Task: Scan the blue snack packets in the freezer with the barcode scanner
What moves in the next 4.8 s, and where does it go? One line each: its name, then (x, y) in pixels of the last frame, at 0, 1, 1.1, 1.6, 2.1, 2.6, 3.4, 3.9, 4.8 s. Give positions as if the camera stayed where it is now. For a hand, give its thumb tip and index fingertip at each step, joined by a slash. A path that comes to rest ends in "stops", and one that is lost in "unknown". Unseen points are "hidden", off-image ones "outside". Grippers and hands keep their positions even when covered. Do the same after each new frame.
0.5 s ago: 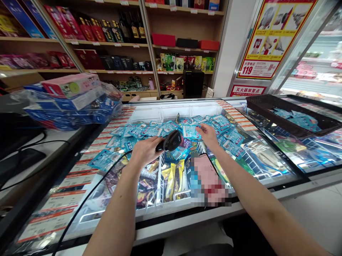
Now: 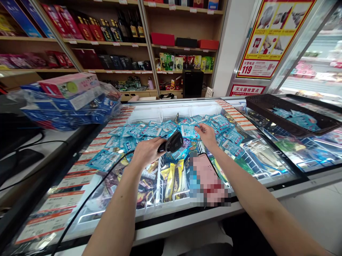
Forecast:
black barcode scanner: (173, 142) (169, 139) (168, 138) (159, 134) (150, 131) (148, 129) (149, 130) (164, 136) (174, 141)
blue snack packet: (189, 131) (201, 123) (202, 124) (201, 126) (199, 127) (199, 127) (199, 127) hidden hidden
blue snack packet: hidden hidden hidden hidden (168, 127) (168, 127) (170, 127) (190, 125) (192, 130)
left hand: (164, 150)/(166, 142) (162, 147)/(162, 139) (161, 146)/(161, 139) (155, 143)/(152, 137) (147, 140)/(144, 134) (145, 140)/(141, 134) (145, 141)/(142, 135) (157, 145)/(157, 138) (166, 148)/(167, 141)
right hand: (196, 127)/(195, 128) (209, 123)/(209, 119) (210, 123)/(209, 119) (205, 127)/(206, 121) (184, 133)/(179, 125) (173, 133)/(172, 132) (172, 131)/(176, 123) (195, 125)/(196, 120) (199, 130)/(197, 126)

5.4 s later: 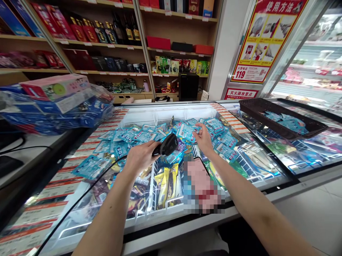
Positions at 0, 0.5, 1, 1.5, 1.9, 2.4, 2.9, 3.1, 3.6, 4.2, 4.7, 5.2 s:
black barcode scanner: (167, 145) (157, 138) (148, 135) (141, 133) (138, 138) (136, 138) (135, 138) (135, 138) (137, 139) (140, 140) (164, 145) (174, 144)
blue snack packet: (187, 132) (195, 126) (194, 129) (194, 129) (194, 129) (194, 129) (194, 129) (194, 129) (194, 129) hidden hidden hidden
blue snack packet: hidden hidden hidden hidden (158, 132) (158, 132) (158, 132) (157, 133) (156, 133) (169, 125) (190, 129) (191, 133)
left hand: (159, 153)/(160, 145) (152, 147)/(149, 140) (143, 145)/(140, 139) (137, 145)/(134, 137) (133, 149)/(130, 142) (131, 149)/(128, 142) (130, 149)/(127, 142) (130, 149)/(128, 142) (131, 149)/(129, 142) (135, 149)/(133, 142) (155, 153)/(156, 145) (167, 151)/(168, 143)
right hand: (195, 132)/(196, 126) (197, 130)/(201, 123) (201, 130)/(202, 127) (185, 136)/(182, 133) (167, 142)/(160, 136) (167, 141)/(167, 142) (161, 135)/(161, 130) (159, 137)/(163, 133) (158, 138)/(160, 130) (168, 127)/(175, 126) (197, 129)/(198, 131) (197, 132)/(198, 133)

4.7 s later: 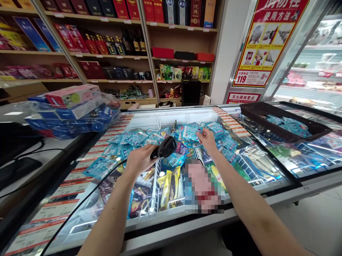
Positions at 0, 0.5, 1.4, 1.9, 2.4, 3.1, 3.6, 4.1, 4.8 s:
black barcode scanner: (166, 148) (176, 147) (175, 149) (176, 148) (172, 145) (167, 144) (166, 145) (164, 143) (154, 143)
blue snack packet: (191, 132) (191, 136) (190, 136) (190, 137) (195, 134) (191, 150) (191, 144) (191, 147) hidden
left hand: (158, 155)/(158, 147) (168, 154)/(170, 146) (167, 155)/(169, 148) (168, 155)/(169, 148) (165, 153)/(166, 146) (161, 152)/(161, 145) (160, 153)/(159, 145) (158, 152)/(158, 144) (148, 153)/(146, 145)
right hand: (197, 132)/(198, 135) (197, 135)/(198, 136) (196, 135)/(197, 134) (196, 136)/(197, 135) (202, 133)/(203, 130) (190, 147)/(195, 135) (193, 143)/(196, 136) (195, 138)/(196, 136) (177, 144)/(178, 141)

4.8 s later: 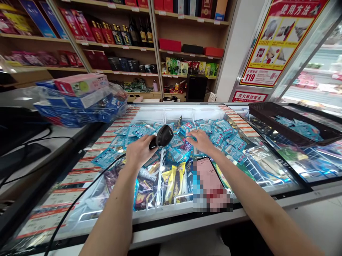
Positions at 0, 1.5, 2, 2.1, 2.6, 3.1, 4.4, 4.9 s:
black barcode scanner: (163, 137) (173, 141) (178, 145) (179, 145) (180, 144) (178, 144) (151, 130) (152, 131)
blue snack packet: (185, 132) (194, 134) (191, 135) (192, 135) (191, 134) (193, 135) (191, 138) hidden
left hand: (157, 146)/(155, 138) (166, 149)/(167, 141) (170, 152)/(171, 144) (171, 152)/(171, 144) (171, 152)/(172, 144) (170, 152)/(172, 143) (149, 140)/(144, 135) (149, 141)/(145, 137)
right hand: (187, 139)/(187, 136) (200, 136)/(202, 135) (199, 134)/(198, 132) (200, 134)/(198, 131) (200, 135)/(197, 132) (201, 134)/(199, 131) (194, 138)/(189, 132) (172, 151)/(168, 145)

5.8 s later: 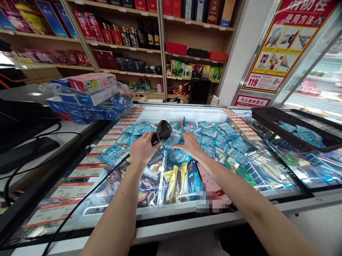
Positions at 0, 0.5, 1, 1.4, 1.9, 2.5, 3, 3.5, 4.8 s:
black barcode scanner: (162, 132) (171, 133) (188, 138) (191, 136) (189, 135) (190, 135) (190, 135) (177, 129) (177, 131)
blue snack packet: (174, 142) (203, 134) (206, 131) (207, 131) (206, 130) (205, 131) (206, 131) (214, 132) (219, 132)
left hand: (160, 141)/(156, 135) (167, 142)/(164, 136) (181, 146)/(180, 139) (186, 144)/(184, 137) (184, 144)/(182, 137) (185, 144)/(182, 137) (185, 145)/(182, 138) (176, 139)/(171, 135) (174, 140)/(171, 136)
right hand: (174, 145)/(181, 138) (207, 134)/(211, 135) (209, 134)/(212, 134) (209, 135)/(212, 135) (209, 134)/(212, 134) (208, 134)/(210, 134) (208, 134)/(210, 133) (220, 131)/(220, 128) (191, 150)/(185, 144)

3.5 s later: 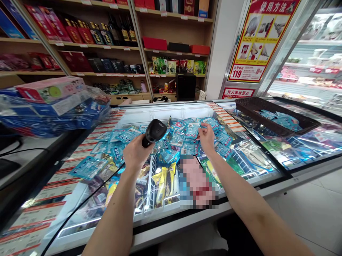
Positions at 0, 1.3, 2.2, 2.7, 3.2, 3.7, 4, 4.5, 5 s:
black barcode scanner: (154, 132) (156, 134) (157, 135) (158, 135) (162, 136) (168, 142) stops
blue snack packet: hidden (165, 150) (168, 149) (171, 147) (180, 139) (189, 132) stops
left hand: (154, 143)/(149, 139) (153, 144)/(149, 140) (155, 145)/(151, 138) (156, 145)/(151, 139) (158, 146)/(154, 140) (162, 151)/(161, 144) stops
right hand: (200, 129)/(201, 125) (172, 152)/(166, 146) (171, 154)/(169, 140) (176, 144)/(174, 139) (185, 134)/(185, 131) (196, 129)/(196, 125) stops

